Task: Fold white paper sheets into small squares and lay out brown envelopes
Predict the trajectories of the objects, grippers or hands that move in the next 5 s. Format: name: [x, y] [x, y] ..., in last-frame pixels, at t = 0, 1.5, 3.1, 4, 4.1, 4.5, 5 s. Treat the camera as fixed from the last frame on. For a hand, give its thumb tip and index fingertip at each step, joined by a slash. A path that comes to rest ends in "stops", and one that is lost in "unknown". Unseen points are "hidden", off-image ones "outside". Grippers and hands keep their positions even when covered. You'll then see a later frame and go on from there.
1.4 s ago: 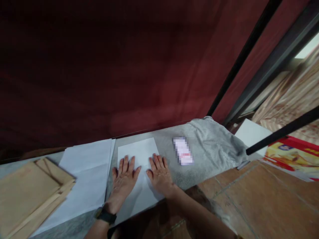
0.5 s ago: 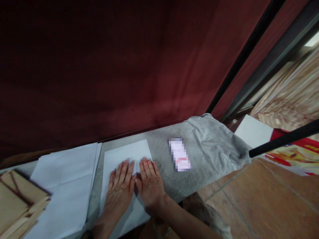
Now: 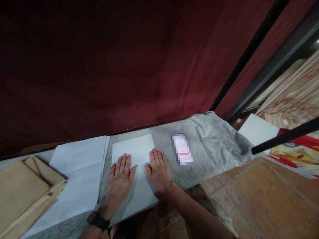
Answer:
left hand: [133, 170]/[131, 158] [135, 181]/[133, 166] [136, 174]/[128, 163] [130, 173]/[126, 161] [131, 173]/[124, 162] [129, 173]/[120, 162] [131, 174]/[126, 161]
right hand: [146, 167]/[152, 152] [143, 174]/[146, 160] [144, 168]/[144, 155] [137, 174]/[135, 162] [138, 173]/[136, 161] [144, 169]/[148, 154] [139, 172]/[140, 158]

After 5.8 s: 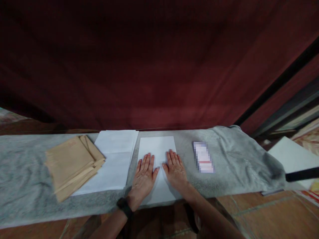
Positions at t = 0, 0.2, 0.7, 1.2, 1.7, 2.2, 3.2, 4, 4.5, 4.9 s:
right hand: [164, 164]/[167, 153] [167, 164]/[172, 152] [164, 168]/[166, 155] [169, 167]/[173, 154] [166, 219]/[162, 209] [163, 193]/[157, 184] [164, 178]/[166, 163] [163, 202]/[160, 178] [164, 184]/[166, 166] [174, 171]/[177, 159]

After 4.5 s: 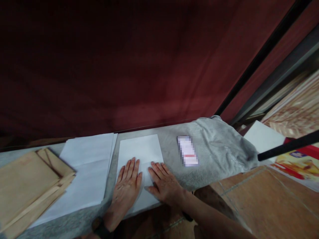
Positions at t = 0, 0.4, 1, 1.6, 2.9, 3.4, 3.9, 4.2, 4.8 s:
left hand: [141, 176]/[139, 161] [137, 175]/[133, 161] [151, 184]/[150, 169] [145, 181]/[143, 166] [159, 206]/[158, 181] [159, 198]/[157, 175] [146, 187]/[148, 171] [138, 185]/[137, 169] [142, 184]/[139, 168]
right hand: [148, 189]/[148, 169] [158, 172]/[161, 158] [155, 177]/[155, 162] [152, 178]/[151, 163] [165, 161]/[165, 150] [162, 156]/[162, 152] [144, 173]/[144, 160] [150, 176]/[154, 159] [150, 174]/[151, 163]

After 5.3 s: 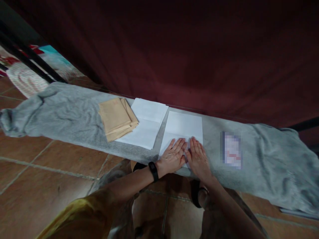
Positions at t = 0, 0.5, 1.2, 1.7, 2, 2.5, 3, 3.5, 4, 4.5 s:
left hand: [185, 158]/[187, 144] [174, 149]/[173, 136] [182, 131]/[184, 122] [178, 127]/[175, 117] [180, 130]/[177, 119] [186, 145]/[189, 134] [186, 145]/[187, 135] [178, 143]/[177, 131] [182, 151]/[185, 139] [183, 154]/[183, 140]
right hand: [187, 153]/[190, 140] [191, 152]/[199, 141] [183, 127]/[184, 122] [191, 130]/[198, 124] [193, 130]/[200, 125] [184, 141]/[186, 132] [186, 143]/[188, 133] [191, 144]/[198, 134] [183, 150]/[186, 137] [190, 150]/[196, 139]

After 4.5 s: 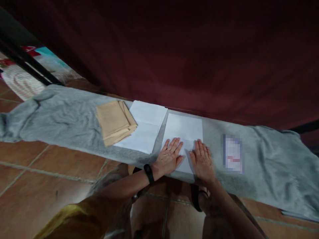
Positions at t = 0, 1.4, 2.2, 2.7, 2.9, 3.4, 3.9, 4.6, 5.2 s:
left hand: [183, 158]/[183, 144] [176, 149]/[175, 137] [178, 150]/[180, 138] [175, 145]/[174, 133] [174, 140]/[171, 130] [184, 138]/[187, 129] [185, 133]/[183, 124] [184, 142]/[186, 132] [186, 149]/[187, 139]
right hand: [190, 154]/[196, 142] [188, 150]/[194, 139] [186, 149]/[187, 139] [187, 147]/[193, 137] [191, 144]/[198, 136] [186, 135]/[187, 128] [189, 135]/[194, 127] [187, 141]/[188, 131] [188, 146]/[189, 136]

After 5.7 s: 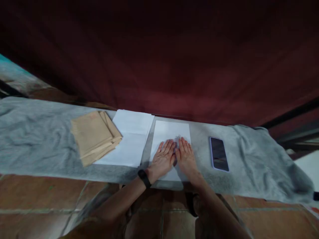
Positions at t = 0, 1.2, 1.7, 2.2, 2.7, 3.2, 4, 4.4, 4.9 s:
left hand: [174, 155]/[175, 144] [168, 151]/[165, 139] [170, 153]/[172, 143] [170, 154]/[171, 144] [170, 153]/[172, 145] [171, 154]/[171, 143] [174, 150]/[174, 140] [164, 145]/[161, 135] [173, 145]/[173, 136]
right hand: [177, 151]/[178, 140] [172, 202]/[161, 206] [176, 164]/[177, 151] [173, 169]/[170, 158] [175, 161]/[176, 148] [175, 160]/[176, 148] [175, 154]/[175, 144] [185, 150]/[189, 140] [176, 148]/[176, 138]

